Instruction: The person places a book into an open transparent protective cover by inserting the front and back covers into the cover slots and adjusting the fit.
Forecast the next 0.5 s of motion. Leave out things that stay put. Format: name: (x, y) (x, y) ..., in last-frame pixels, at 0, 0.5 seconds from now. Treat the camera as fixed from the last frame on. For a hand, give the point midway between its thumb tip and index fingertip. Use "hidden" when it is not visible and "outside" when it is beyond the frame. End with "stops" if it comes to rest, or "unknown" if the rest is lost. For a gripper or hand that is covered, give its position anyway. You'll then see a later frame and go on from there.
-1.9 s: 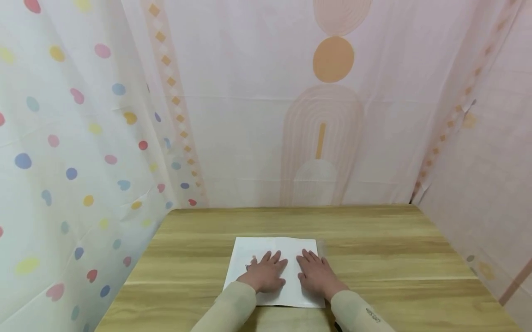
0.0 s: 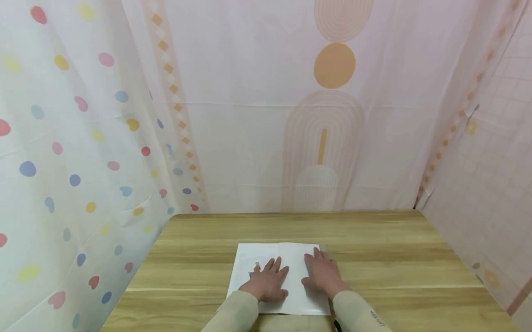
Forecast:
right hand: (292, 266) (309, 255)

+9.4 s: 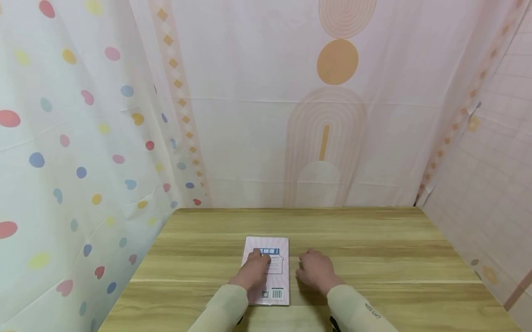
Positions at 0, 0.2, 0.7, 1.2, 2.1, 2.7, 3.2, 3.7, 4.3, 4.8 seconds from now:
pink book in a transparent cover: (265, 269) (265, 269) (264, 269) (263, 269) (267, 263) (276, 265) (277, 264) (282, 257) (296, 253) (294, 259)
left hand: (255, 267) (257, 267) (270, 267) (270, 263) (266, 261) (273, 251) (273, 248) (276, 241) (274, 233) (261, 245)
right hand: (287, 264) (291, 266) (294, 265) (294, 262) (293, 261) (293, 262) (291, 260) (289, 253) (301, 238) (309, 241)

